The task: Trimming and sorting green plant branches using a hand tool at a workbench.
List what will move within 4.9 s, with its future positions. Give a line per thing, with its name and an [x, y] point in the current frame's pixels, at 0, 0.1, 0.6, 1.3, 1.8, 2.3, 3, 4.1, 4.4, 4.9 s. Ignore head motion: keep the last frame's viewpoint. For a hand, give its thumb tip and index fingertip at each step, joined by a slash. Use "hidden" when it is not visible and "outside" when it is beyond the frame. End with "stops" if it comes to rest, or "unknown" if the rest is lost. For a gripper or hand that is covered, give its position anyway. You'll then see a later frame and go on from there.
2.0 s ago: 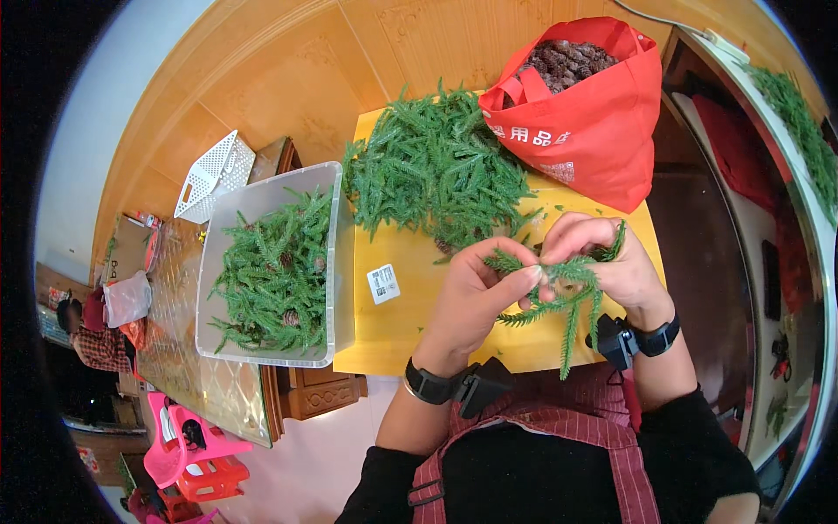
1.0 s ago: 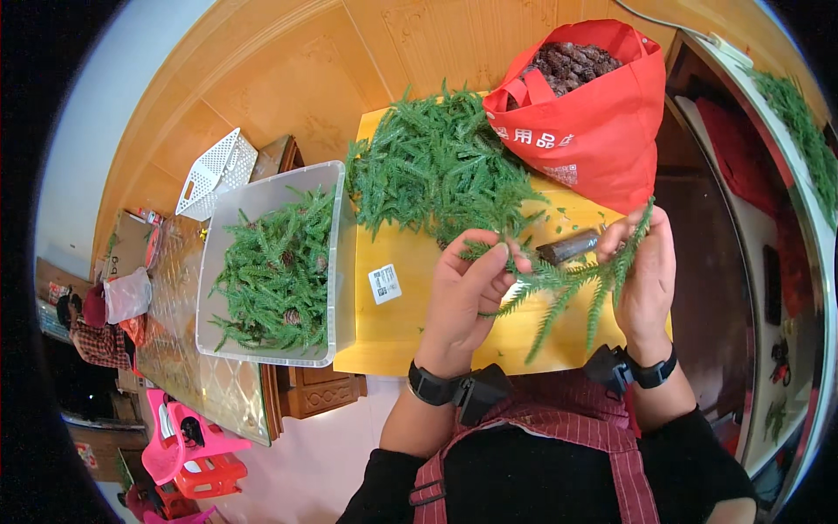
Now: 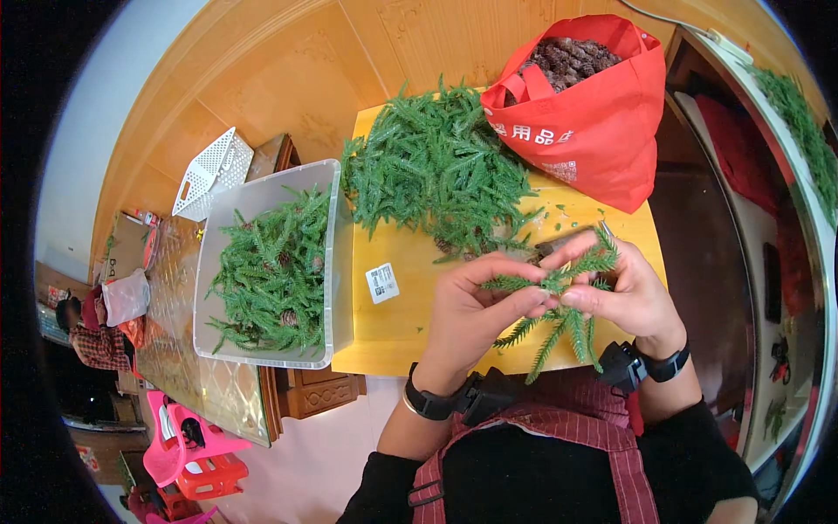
green artificial pine sprig: [560, 291] [562, 291] [560, 290] [559, 282] [562, 278] [567, 278] [567, 298] [543, 301] [543, 280] [549, 286]
left hand: [536, 294]/[540, 275] [538, 295]/[540, 273] [538, 288]/[540, 269] [534, 267]/[535, 256] [540, 268]/[537, 257] [548, 270]/[543, 258] [549, 281]/[549, 266] [529, 277]/[531, 270] [530, 267]/[531, 259] [527, 280]/[523, 263]
right hand: [565, 296]/[560, 267] [564, 298]/[561, 269] [561, 291]/[556, 270] [565, 278]/[567, 252] [566, 272]/[564, 247] [573, 274]/[567, 250] [577, 286]/[574, 283] [557, 288]/[573, 276] [559, 271]/[573, 261] [556, 289]/[560, 275]

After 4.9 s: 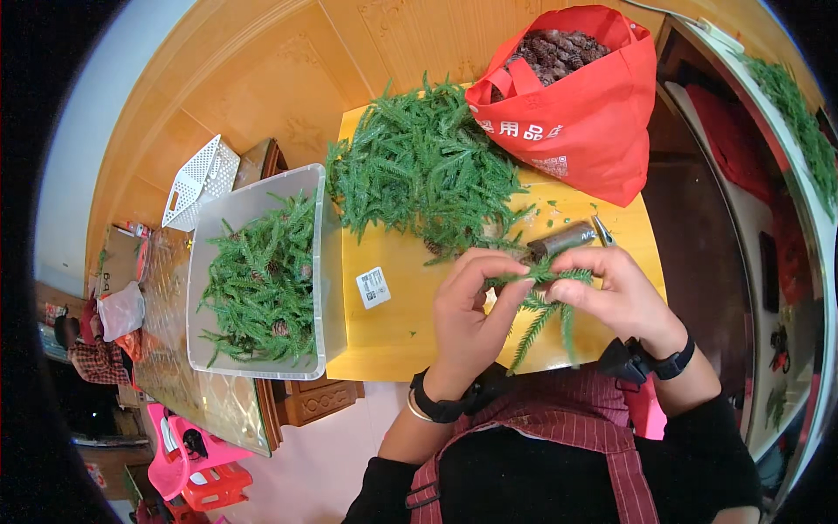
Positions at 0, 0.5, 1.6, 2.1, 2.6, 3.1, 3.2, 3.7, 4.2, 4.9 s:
green artificial pine sprig: [542, 288] [550, 281] [563, 313] [548, 301] [555, 287] [562, 289] [561, 279] [570, 283] [576, 299] [567, 293]
left hand: [519, 282]/[515, 265] [534, 293]/[530, 281] [545, 308]/[546, 299] [536, 289]/[535, 276] [536, 281]/[538, 269] [541, 302]/[544, 285] [544, 307]/[548, 292] unknown
right hand: [550, 291]/[554, 276] [557, 286]/[555, 272] [574, 315]/[567, 317] [560, 296]/[584, 282] [568, 275]/[586, 265] [576, 302]/[559, 282] [583, 304]/[563, 283] [571, 310]/[574, 288] [573, 296]/[573, 279] [604, 292]/[572, 260]

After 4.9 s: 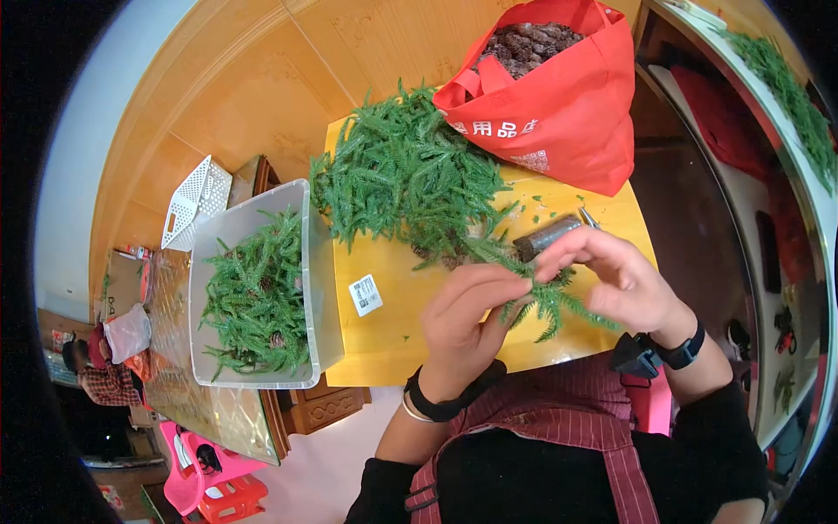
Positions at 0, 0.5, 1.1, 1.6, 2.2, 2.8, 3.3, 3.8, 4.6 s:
green artificial pine sprig: [543, 291] [541, 296] [552, 312] [549, 309] [549, 302] [562, 296] [556, 292] stops
left hand: [520, 294]/[518, 284] [527, 300]/[529, 292] [535, 307]/[537, 292] [530, 303]/[533, 286] [524, 290]/[527, 276] [540, 296]/[547, 284] [546, 305]/[546, 288] [551, 310]/[541, 290] [543, 305]/[532, 285]
right hand: [579, 289]/[547, 257] [554, 308]/[551, 297] [565, 312]/[561, 308] [562, 311]/[564, 297] [567, 320]/[561, 285] [576, 298]/[569, 278] [579, 294]/[572, 276] [574, 293]/[569, 280] [586, 292]/[583, 255]

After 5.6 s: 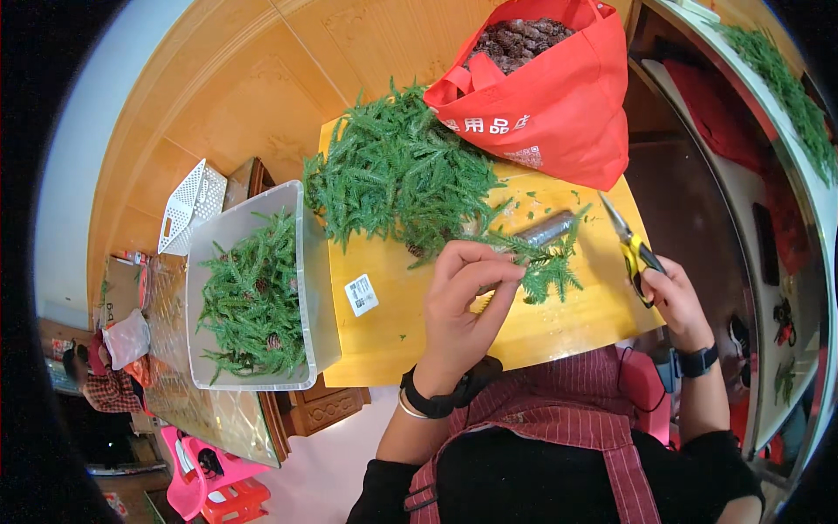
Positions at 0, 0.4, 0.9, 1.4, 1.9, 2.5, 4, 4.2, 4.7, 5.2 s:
green artificial pine sprig: [542, 262] [542, 260] [533, 259] [536, 258] [533, 256] [535, 268] [546, 274] [544, 272] [527, 283] [521, 299]
yellow and black needle-nose pliers: [634, 249] [623, 312] [612, 327] [597, 318] [587, 316] [585, 313] [592, 307] [588, 306] [591, 316] [586, 330]
left hand: [511, 283]/[517, 271] [510, 280]/[514, 267] [504, 282]/[502, 264] [509, 282]/[509, 268] [506, 280]/[511, 268] [511, 282]/[511, 272] [519, 281]/[515, 269] [516, 281]/[513, 268] [520, 304]/[520, 258] [508, 300]/[512, 277]
right hand: [646, 271]/[642, 284] [645, 357]/[627, 350] [641, 364]/[616, 350] [633, 362]/[594, 336] [617, 361]/[591, 349] [609, 361]/[594, 345] [601, 363]/[604, 346] [600, 355]/[604, 344] [624, 353]/[611, 360] [638, 348]/[635, 365]

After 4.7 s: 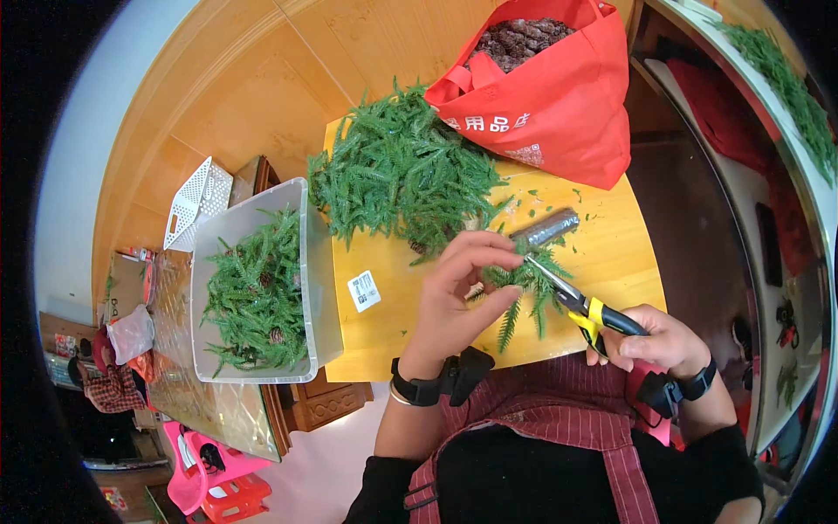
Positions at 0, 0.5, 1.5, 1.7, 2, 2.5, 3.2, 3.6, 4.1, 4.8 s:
green artificial pine sprig: [526, 279] [519, 294] [512, 282] [514, 282] [518, 278] [522, 279] [518, 275] [513, 278] [500, 292] [521, 277]
yellow and black needle-nose pliers: [589, 312] [587, 322] [567, 285] [559, 284] [556, 284] [552, 287] [548, 279] [538, 275] [524, 281] [557, 229]
left hand: [519, 300]/[519, 254] [507, 295]/[511, 272] [516, 294]/[502, 255] [512, 293]/[500, 257] [508, 290]/[504, 255] [501, 291]/[501, 255] [496, 288]/[495, 255] [488, 282]/[486, 260] [481, 281]/[478, 269] [503, 289]/[501, 247]
right hand: [623, 350]/[610, 358] [637, 345]/[635, 363] [567, 352]/[574, 313] [562, 344]/[573, 313] [563, 335]/[583, 305] [565, 334]/[587, 308] [579, 311]/[584, 286] [563, 313]/[575, 289] [545, 318]/[562, 298] [531, 301]/[576, 282]

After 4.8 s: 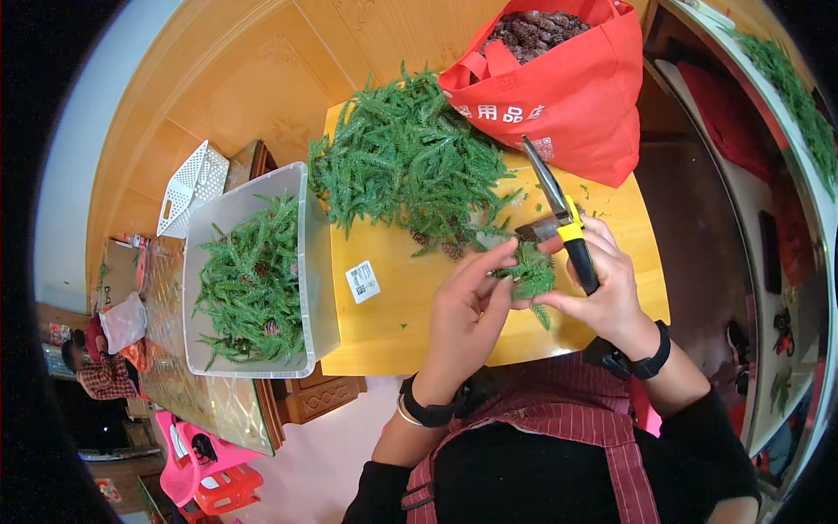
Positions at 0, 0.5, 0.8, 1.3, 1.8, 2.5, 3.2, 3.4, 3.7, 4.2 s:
green artificial pine sprig: [530, 274] [541, 277] [547, 292] [539, 298] [535, 319] [461, 301] [467, 292] [485, 285] [495, 279] [500, 278]
yellow and black needle-nose pliers: [568, 225] [592, 215] [587, 224] [607, 219] [627, 242] [618, 241] stops
left hand: [512, 285]/[511, 242] [527, 297]/[531, 254] [532, 303]/[531, 269] [524, 313]/[517, 298] [514, 341]/[505, 340] [453, 288]/[446, 277] [454, 275]/[456, 256] [472, 285]/[466, 253] [493, 312]/[471, 253] [493, 319]/[484, 252]
right hand: [539, 298]/[586, 281] [556, 287]/[562, 253] [556, 294]/[575, 283] [603, 283]/[600, 262] [625, 269]/[635, 252] [546, 249]/[545, 243] [503, 265]/[507, 241] [507, 296]/[511, 263] [518, 286]/[521, 263] [522, 283]/[527, 263]

